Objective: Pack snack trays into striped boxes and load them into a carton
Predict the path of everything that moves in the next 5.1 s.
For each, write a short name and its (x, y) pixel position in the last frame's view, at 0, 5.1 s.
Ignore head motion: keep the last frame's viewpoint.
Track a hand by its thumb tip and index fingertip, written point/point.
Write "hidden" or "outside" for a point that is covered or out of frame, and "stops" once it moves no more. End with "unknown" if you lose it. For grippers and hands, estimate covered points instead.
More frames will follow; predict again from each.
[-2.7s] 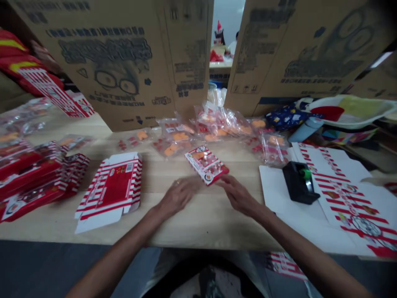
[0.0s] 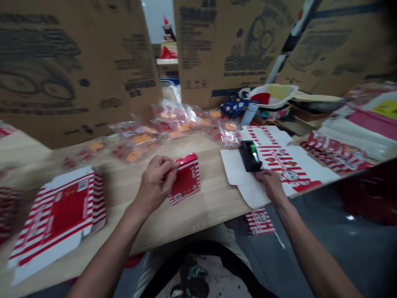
red-and-white striped snack box: (61, 215) (173, 185)
left hand: (176, 170)/(180, 169) (161, 185)/(165, 182)
right hand: (255, 172)/(259, 174) (187, 163)/(180, 164)

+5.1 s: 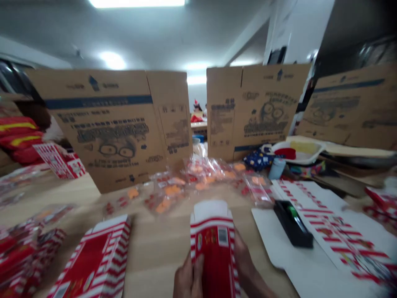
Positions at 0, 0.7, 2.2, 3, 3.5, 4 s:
red-and-white striped snack box: (214, 252) (221, 242) outside outside outside outside
left hand: (200, 250)/(202, 245) (222, 270)/(223, 260) (202, 257)/(201, 245) (194, 282)/(197, 276) (191, 293)/(200, 286) outside
right hand: (227, 225)/(217, 224) (231, 207)/(227, 222) (220, 253)/(220, 256) (229, 277)/(220, 277) (232, 286)/(221, 286) (232, 286)/(222, 283)

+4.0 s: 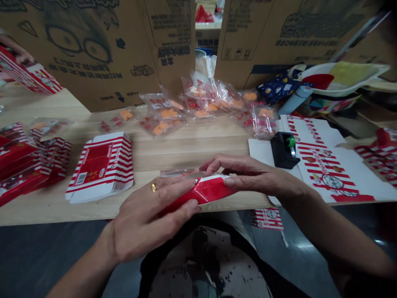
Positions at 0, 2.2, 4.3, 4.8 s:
red-and-white striped snack box: (197, 192) (225, 162) (167, 177) (174, 185)
left hand: (187, 209)/(199, 204) (218, 160)/(218, 158) (186, 156)/(185, 158) (170, 153)/(172, 161)
right hand: (223, 183)/(211, 181) (296, 173)/(301, 177) (180, 119)/(177, 119) (140, 119)/(143, 108)

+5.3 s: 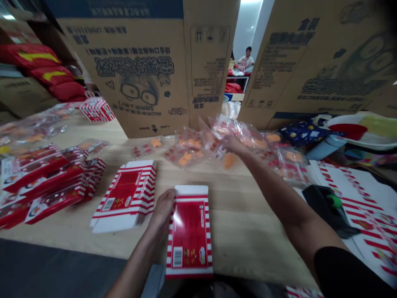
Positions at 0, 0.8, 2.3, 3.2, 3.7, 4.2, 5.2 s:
red-and-white striped snack box: (189, 232) (218, 248) (220, 255) (213, 261) (225, 215) stops
clear-wrapped snack tray: (220, 147) (234, 164) (219, 203) (221, 207) (222, 211) (222, 211) hidden
left hand: (179, 189)/(180, 195) (207, 205)/(201, 195) (208, 212)/(198, 194) (205, 240)/(199, 233) (209, 228)/(210, 216) (206, 212)/(193, 205) (219, 216)/(209, 205)
right hand: (222, 138)/(223, 138) (247, 184)/(251, 171) (237, 205)/(228, 194) (234, 230)/(230, 226) (257, 219)/(251, 217) (252, 223)/(254, 211) (252, 224)/(239, 216)

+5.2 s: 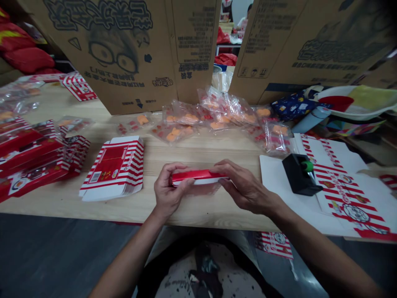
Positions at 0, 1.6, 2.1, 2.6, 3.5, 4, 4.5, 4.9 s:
red-and-white striped snack box: (198, 179) (243, 173) (238, 175) (230, 174) (223, 177) outside outside outside
red-and-white striped snack box: (112, 166) (112, 166) (112, 166) (112, 166) (112, 166) (112, 166) (112, 166) (84, 173)
left hand: (194, 178)/(186, 170) (235, 174)/(238, 171) (227, 176)/(237, 175) (224, 180)/(226, 171) (201, 187)/(214, 165) outside (111, 175)/(95, 179) (103, 174)/(93, 177)
right hand: (224, 183)/(212, 177) (320, 179)/(326, 185) unknown

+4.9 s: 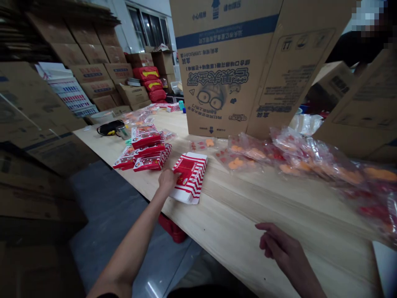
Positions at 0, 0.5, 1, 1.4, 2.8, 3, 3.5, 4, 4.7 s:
red-and-white striped snack box: (187, 173) (186, 174) (186, 174) (187, 175) (194, 221) (194, 218) (183, 171) (185, 171) (230, 178)
stack of flat striped boxes: (190, 178) (190, 178) (190, 178) (190, 179) (194, 229) (195, 227) (186, 176) (188, 176) (189, 170)
left hand: (178, 174)/(171, 173) (179, 174)/(169, 171) (178, 173)/(170, 169) (180, 173)/(172, 171) (182, 233)/(182, 212) (183, 222)/(184, 207) (178, 175)/(174, 173) (177, 173)/(175, 173) (205, 180)/(206, 174)
right hand: (262, 236)/(256, 231) (259, 238)/(251, 234) (263, 228)/(253, 224) (221, 205)/(210, 196) (193, 144)/(196, 143) (188, 143)/(191, 142) (203, 189)/(199, 182) unknown

